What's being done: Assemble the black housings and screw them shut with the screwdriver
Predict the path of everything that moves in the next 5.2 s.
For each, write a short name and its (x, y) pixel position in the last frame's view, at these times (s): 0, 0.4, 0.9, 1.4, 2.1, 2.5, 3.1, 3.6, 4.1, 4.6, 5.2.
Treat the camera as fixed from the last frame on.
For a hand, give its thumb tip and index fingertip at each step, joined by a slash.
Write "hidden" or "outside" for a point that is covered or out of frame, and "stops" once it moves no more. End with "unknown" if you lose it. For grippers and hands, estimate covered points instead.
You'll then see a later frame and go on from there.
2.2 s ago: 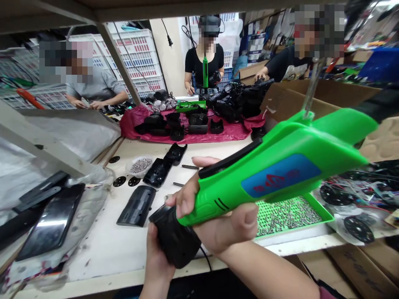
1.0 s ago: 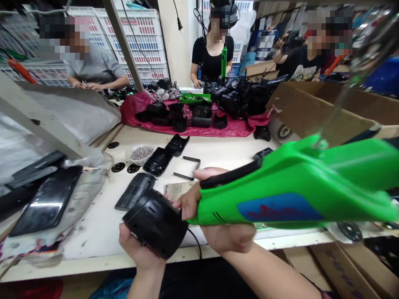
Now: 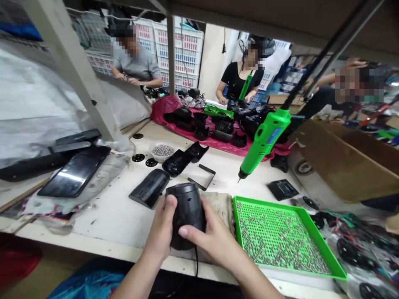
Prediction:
green electric screwdriver: (263, 143) (263, 143) (263, 143) (263, 143) (263, 143) (263, 143) (263, 143) (263, 143) (286, 176) (307, 195) (276, 163)
black housing half: (177, 218) (177, 218) (177, 218) (188, 215) (183, 208) (169, 204) (164, 211) (168, 214) (164, 216) (164, 216) (138, 205)
black housing cover half: (191, 213) (195, 213) (194, 214) (200, 209) (200, 203) (181, 198) (178, 206) (179, 206) (170, 203) (167, 200) (148, 182)
left hand: (170, 192)/(181, 189) (179, 191)/(185, 192) (177, 191)/(183, 197) (184, 189)/(187, 190) (185, 192)/(185, 180) (174, 196)/(172, 184) (159, 204)/(169, 184) (172, 207)/(168, 193) (170, 205)/(166, 192) (178, 210)/(166, 194) (130, 198)/(141, 172)
right hand: (179, 230)/(193, 191) (187, 219)/(190, 198) (184, 221)/(190, 200) (201, 195)/(187, 217) (191, 218)/(197, 192) (188, 229)/(197, 191) (194, 222)/(190, 206) (269, 194)/(302, 173) (252, 182)/(242, 166) (252, 192)/(234, 189) (264, 218)/(317, 196)

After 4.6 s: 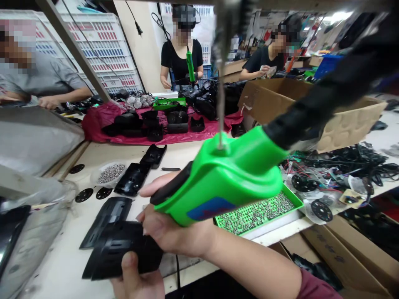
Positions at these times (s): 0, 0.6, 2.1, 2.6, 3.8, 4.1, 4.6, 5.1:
green electric screwdriver: (215, 181) (181, 158) hidden hidden (184, 188) (202, 184) (213, 215) (179, 177)
black housing half: (122, 256) (26, 298) (147, 267) (152, 260) (150, 259) (153, 256) stops
black housing cover half: (122, 235) (40, 254) (160, 252) (165, 250) (164, 249) (168, 246) stops
left hand: (138, 240)/(120, 228) outside/(23, 246) (146, 256)/(138, 229) (154, 243)/(142, 223) (150, 239)/(145, 220) (155, 236)/(147, 218) stops
right hand: (99, 242)/(142, 212) (190, 223)/(224, 178) unknown

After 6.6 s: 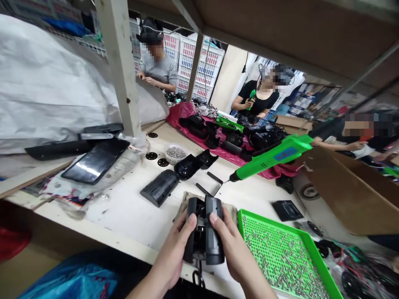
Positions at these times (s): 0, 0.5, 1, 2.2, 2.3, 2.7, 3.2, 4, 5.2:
black housing half: (194, 230) (179, 240) (185, 210) (176, 213) (175, 213) (173, 213) (174, 212) (179, 218) (178, 224)
black housing cover half: (214, 230) (205, 234) (218, 206) (226, 181) (222, 181) (230, 168) stops
clear LED and motor module: hidden hidden (191, 214) (177, 214) (177, 212) (173, 211) (173, 211) (177, 216) (222, 188)
green circuit board with black cable: hidden hidden hidden (182, 229) (181, 230) (177, 229) (178, 229) (213, 218) hidden
round clear plastic lens: hidden (179, 253) (179, 193) hidden hidden hidden hidden (178, 195) (182, 204)
left hand: (196, 212)/(200, 205) (180, 191)/(200, 210) (191, 204)/(188, 206) (165, 195)/(177, 195) (160, 194)/(175, 195) (155, 193)/(173, 193) (155, 194)/(173, 192) (165, 194)/(176, 195) (169, 197)/(178, 195)
right hand: (209, 210)/(213, 199) (202, 281)/(194, 200) (210, 199)/(205, 206) (223, 186)/(235, 176) (219, 191)/(223, 180) (193, 223)/(194, 230) (196, 230)/(197, 241) (262, 213)/(257, 234) (194, 205)/(192, 211)

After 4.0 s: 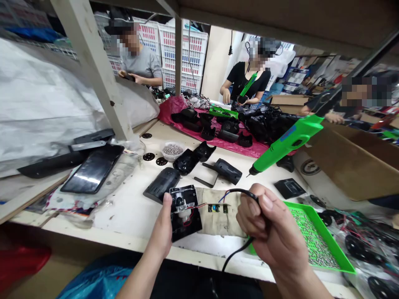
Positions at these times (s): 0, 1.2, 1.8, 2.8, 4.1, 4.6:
black housing half: (186, 161) (186, 161) (186, 161) hidden (189, 160) (187, 218)
clear LED and motor module: (184, 211) (224, 178) stops
green circuit board with black cable: (217, 208) hidden (221, 195) stops
round clear plastic lens: (181, 191) (185, 199) (212, 202) hidden hidden hidden
right hand: (261, 195)/(259, 216) (196, 198)/(196, 204) (222, 212)/(220, 215) unknown

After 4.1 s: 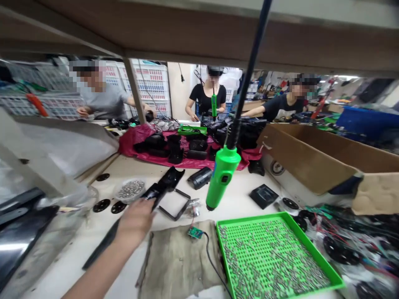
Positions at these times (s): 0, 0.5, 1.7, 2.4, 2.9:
black housing half: (152, 198) (146, 289) (140, 296) (142, 288) (143, 286)
round clear plastic lens: hidden hidden (154, 250) (156, 241) (157, 245)
left hand: (154, 208)/(153, 199) (135, 263)/(144, 269) outside/(131, 265) outside/(134, 260) outside/(136, 260)

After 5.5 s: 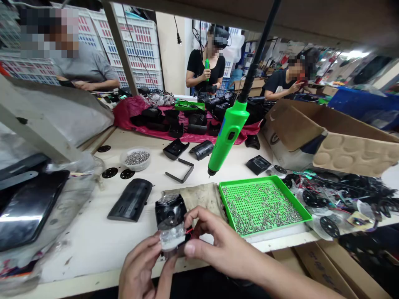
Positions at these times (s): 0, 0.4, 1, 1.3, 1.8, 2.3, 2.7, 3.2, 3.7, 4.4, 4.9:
black housing half: (170, 218) (170, 218) (175, 213) (174, 212) (175, 212) (175, 209) (177, 212) (179, 211) (178, 211) stops
clear LED and motor module: (172, 238) (180, 253) (187, 207) (179, 211) (178, 212) (179, 212) (179, 211) (179, 211) (179, 211) (178, 210) (181, 211)
green circuit board with black cable: hidden hidden hidden hidden hidden hidden (203, 209) (199, 231) (180, 229) (187, 222) (187, 227)
round clear plastic lens: (168, 199) (168, 199) (168, 199) (168, 199) (168, 199) (168, 199) (168, 199) (168, 199) (168, 199) (169, 192) (169, 191)
left hand: (166, 253)/(158, 247) (172, 269)/(159, 252) (179, 231)/(160, 206) (178, 229)/(161, 206) (179, 230)/(161, 206) (179, 227)/(162, 205) (180, 230)/(161, 207) (178, 230)/(163, 209) (176, 236)/(173, 220) (183, 231)/(185, 224) (183, 230)/(185, 226)
right hand: (183, 249)/(186, 232) (196, 244)/(195, 249) (194, 201)/(193, 203) (183, 206)/(184, 206) (184, 206)/(185, 205) (190, 207)/(189, 211) (199, 224)/(203, 202) (206, 224)/(203, 229) (189, 223)/(190, 227) (206, 218)/(200, 210) (203, 213)/(201, 214)

